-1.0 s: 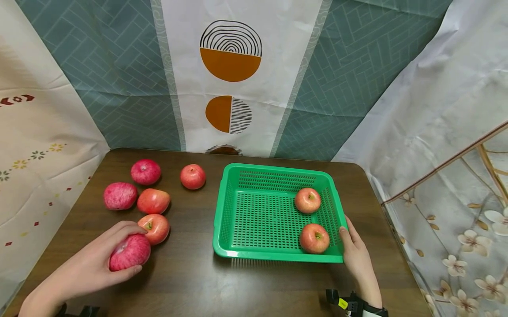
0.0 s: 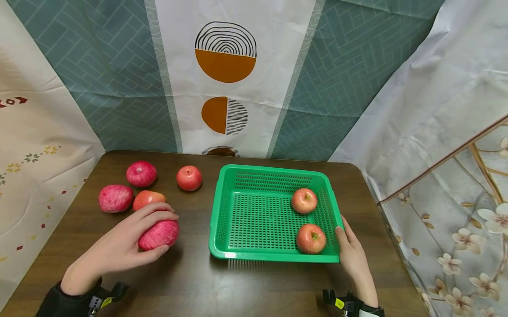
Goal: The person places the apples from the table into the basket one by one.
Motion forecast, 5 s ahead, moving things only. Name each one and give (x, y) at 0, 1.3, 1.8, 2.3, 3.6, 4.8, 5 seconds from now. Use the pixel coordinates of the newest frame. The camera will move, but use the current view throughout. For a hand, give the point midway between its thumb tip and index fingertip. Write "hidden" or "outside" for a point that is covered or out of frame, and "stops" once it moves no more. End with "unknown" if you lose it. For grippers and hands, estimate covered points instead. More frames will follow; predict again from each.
dark pink streaked apple: (159, 234) (244, 208) (265, 206) (280, 207) (291, 215) stops
left hand: (169, 235) (253, 213) (273, 216) (285, 217) (291, 226) (295, 227) (295, 227)

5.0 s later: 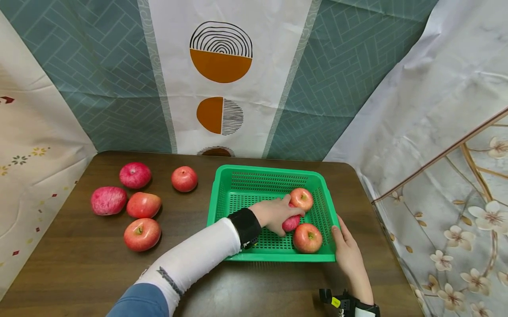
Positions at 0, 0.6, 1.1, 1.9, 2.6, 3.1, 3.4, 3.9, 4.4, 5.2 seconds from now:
red-orange apple with stem: (142, 234) (142, 234) (142, 234) (142, 234) (142, 234) (142, 234) (142, 234) (143, 240) (144, 242) (144, 246)
left hand: (292, 227) (292, 226) (285, 220) (249, 206) (196, 206) (150, 229) (147, 237) (151, 242) (152, 246) (152, 249)

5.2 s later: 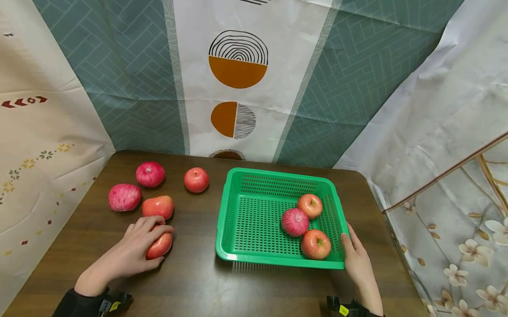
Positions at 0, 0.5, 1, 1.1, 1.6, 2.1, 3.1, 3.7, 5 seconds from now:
red-orange apple with stem: (157, 243) (156, 243) (159, 240) (161, 239) (173, 230) (187, 219) (240, 223) (265, 230) (275, 238)
left hand: (165, 246) (163, 246) (166, 243) (168, 242) (178, 233) (195, 224) (247, 229) (270, 240) (282, 250)

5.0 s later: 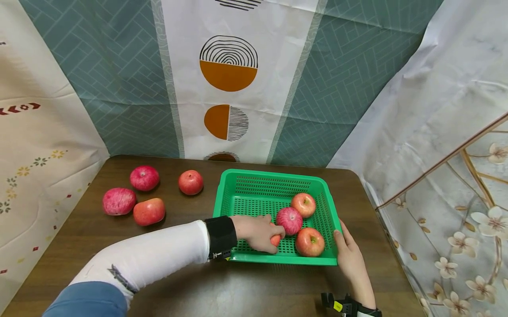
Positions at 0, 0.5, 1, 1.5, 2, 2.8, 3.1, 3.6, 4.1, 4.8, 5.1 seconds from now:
left hand: (276, 248) (283, 251) (285, 251) (283, 249) (282, 250) (284, 248) (285, 244) (273, 217) (213, 175) (191, 178) (195, 176)

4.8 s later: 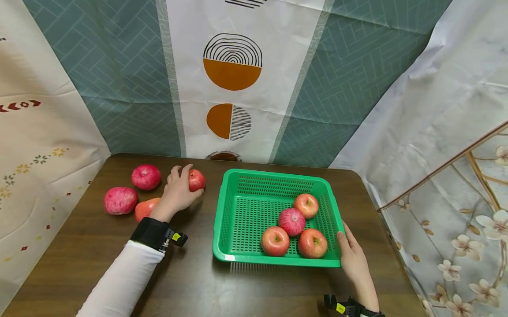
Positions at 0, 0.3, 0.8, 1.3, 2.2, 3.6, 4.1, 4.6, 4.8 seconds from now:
small red apple: (193, 181) (193, 181) (193, 181) (193, 181) (193, 181) (198, 169) (204, 165) (218, 167) (223, 167)
left hand: (193, 177) (197, 176) (198, 180) (199, 181) (199, 181) (204, 165) (210, 164) (223, 166) (228, 166)

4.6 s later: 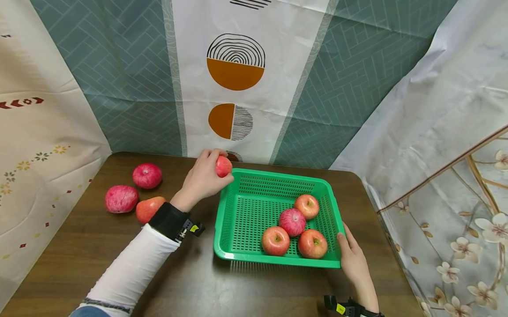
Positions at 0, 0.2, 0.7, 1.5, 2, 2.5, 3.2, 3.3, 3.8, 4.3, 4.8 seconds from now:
small red apple: (220, 166) (225, 167) (239, 172) (267, 186) (272, 191) (272, 195) (273, 202) (273, 203) (276, 203) stops
left hand: (225, 166) (229, 166) (242, 171) (273, 190) (278, 196) (278, 200) (278, 204) (279, 205) (282, 205) stops

